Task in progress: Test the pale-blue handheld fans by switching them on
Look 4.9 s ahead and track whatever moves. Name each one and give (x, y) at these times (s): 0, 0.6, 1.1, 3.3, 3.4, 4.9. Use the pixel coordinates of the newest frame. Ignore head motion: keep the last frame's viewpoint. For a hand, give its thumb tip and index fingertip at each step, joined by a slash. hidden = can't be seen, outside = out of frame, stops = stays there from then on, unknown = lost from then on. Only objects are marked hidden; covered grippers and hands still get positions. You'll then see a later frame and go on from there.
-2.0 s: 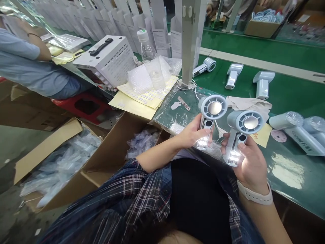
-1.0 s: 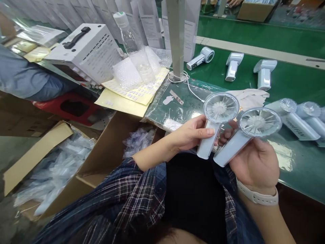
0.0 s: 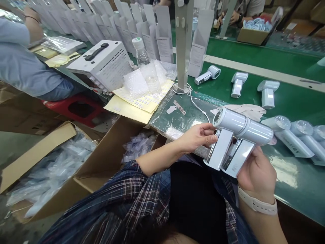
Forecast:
pale-blue handheld fan: (225, 134) (241, 134) (244, 144) (252, 108) (287, 132) hidden
pale-blue handheld fan: (247, 144) (291, 151) (296, 165) (286, 134) (278, 160) hidden
white wiping cloth: (246, 111) (246, 111) (246, 111) (246, 111) (246, 111) (222, 120)
left hand: (221, 140)/(221, 132) (244, 132)/(252, 128) (256, 139)/(255, 141) (264, 123)/(265, 97) (306, 167)/(301, 102) (220, 111)/(221, 110)
right hand: (250, 142)/(247, 134) (255, 151)/(278, 131) (281, 156)/(287, 146) (286, 141)/(308, 122) (274, 155)/(295, 121) unknown

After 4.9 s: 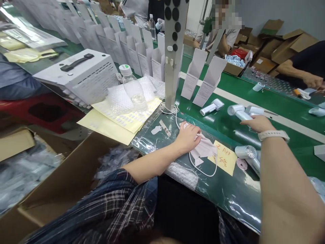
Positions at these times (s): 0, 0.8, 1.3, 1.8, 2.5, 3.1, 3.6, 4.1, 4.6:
pale-blue handheld fan: hidden (200, 143) (193, 123) (196, 128) (187, 130) (189, 137) (168, 120) (166, 134) (183, 138)
pale-blue handheld fan: hidden (209, 152) (209, 125) (212, 125) (203, 127) (206, 131) (180, 116) (177, 132) (195, 139)
pale-blue handheld fan: (212, 107) (212, 107) (212, 107) (212, 107) (212, 107) (212, 107) (212, 107) (227, 124) (171, 129)
white wiping cloth: (203, 146) (210, 153) stops
white charging cable: (196, 167) (196, 167) (186, 177) (183, 172) (185, 169) (187, 171) (191, 170) (203, 171) (203, 171)
left hand: (202, 137)/(203, 136) (210, 151)/(211, 157) (185, 122)/(202, 139) (182, 132)/(200, 144) (166, 130)/(192, 145) (167, 143)/(193, 151) (152, 121)/(176, 132) (136, 133)/(161, 142) (152, 138)/(175, 155)

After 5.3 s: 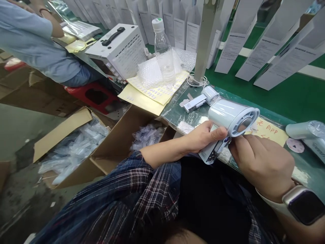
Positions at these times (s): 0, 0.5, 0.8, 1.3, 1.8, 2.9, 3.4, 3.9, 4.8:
pale-blue handheld fan: (222, 127) (222, 128) (222, 130) (220, 129) (219, 130) (226, 127) (200, 119) (219, 145) (215, 151)
pale-blue handheld fan: (242, 125) (243, 127) (245, 128) (238, 132) (237, 132) (243, 132) (216, 121) (225, 157) (218, 136)
white wiping cloth: (257, 119) (257, 119) (257, 119) (257, 119) (257, 119) (257, 119) (231, 118) (239, 140) (242, 164)
left hand: (225, 126)/(230, 137) (220, 124)/(226, 140) (223, 127)/(230, 140) (212, 123)/(221, 143) (209, 122)/(220, 142) (222, 117)/(226, 138) (188, 109)/(204, 131) (217, 124)/(228, 153) (222, 134)/(221, 154)
right hand: (232, 137)/(237, 147) (235, 143)/(233, 141) (232, 142)/(232, 144) (237, 142)/(236, 144) unknown

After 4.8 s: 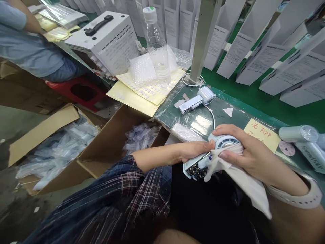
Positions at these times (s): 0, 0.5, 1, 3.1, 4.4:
pale-blue handheld fan: (211, 156) (193, 131) (231, 123) (225, 126) (247, 145)
pale-blue handheld fan: (214, 142) (210, 128) (279, 154) hidden (273, 163)
white wiping cloth: (239, 173) (246, 143) stops
left hand: (219, 139)/(217, 158) (181, 125)/(198, 141) (237, 142)/(232, 128) (229, 133)/(226, 133) (244, 142)/(236, 140)
right hand: (216, 149)/(212, 136) (232, 110)/(250, 89) (256, 165)/(258, 154) unknown

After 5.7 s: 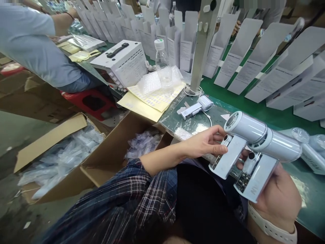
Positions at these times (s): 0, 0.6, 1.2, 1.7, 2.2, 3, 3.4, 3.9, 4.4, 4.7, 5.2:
pale-blue handheld fan: (237, 141) (224, 166) (222, 168) (192, 96) (224, 126) (236, 143) (322, 202) outside stops
pale-blue handheld fan: (267, 161) (263, 187) (260, 183) (281, 172) (304, 160) (263, 153) outside outside outside outside hidden
pale-blue handheld fan: (198, 107) (198, 107) (198, 107) (198, 107) (198, 107) (198, 107) (198, 107) (196, 113) (214, 116) (211, 107) (235, 118)
white wiping cloth: hidden (238, 139) (238, 139) (238, 139) (238, 139) (238, 139) (238, 139) (233, 138) (215, 125) (207, 116) (207, 116)
white charging cable: (209, 119) (209, 119) (209, 119) (209, 119) (209, 119) (209, 119) (209, 119) (209, 119) (209, 119) (221, 146) (225, 156)
left hand: (234, 152)/(226, 139) (228, 157)/(241, 159) (228, 157)/(234, 154) (214, 84)/(216, 82) (231, 118)/(241, 125) unknown
right hand: (269, 156)/(257, 147) (242, 181)/(255, 166) (242, 178)/(256, 162) unknown

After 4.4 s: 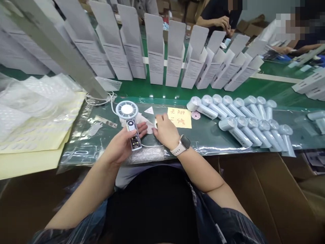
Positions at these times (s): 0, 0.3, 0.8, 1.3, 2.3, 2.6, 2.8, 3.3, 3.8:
pale-blue handheld fan: (129, 121) (122, 113) (140, 116) (129, 122) (156, 136) (156, 136) (156, 136) (165, 136) (182, 145)
white wiping cloth: (146, 123) (135, 119) stops
white charging cable: (146, 146) (146, 146) (148, 157) (149, 164) (108, 108) stops
left hand: (140, 127)/(140, 124) (138, 116)/(133, 116) (153, 139)/(148, 123) (138, 136)/(135, 125) (157, 163)/(159, 145) (159, 162)/(158, 145) (159, 161)/(158, 146) (164, 168)/(159, 140) (155, 168)/(167, 142)
right hand: (154, 128)/(156, 121) (166, 134)/(163, 133) (151, 152)/(153, 158) (148, 152)/(150, 159) (147, 150)/(153, 122) (145, 153)/(152, 123) (145, 154)/(153, 123) (169, 140)/(169, 126) (190, 142)/(178, 120)

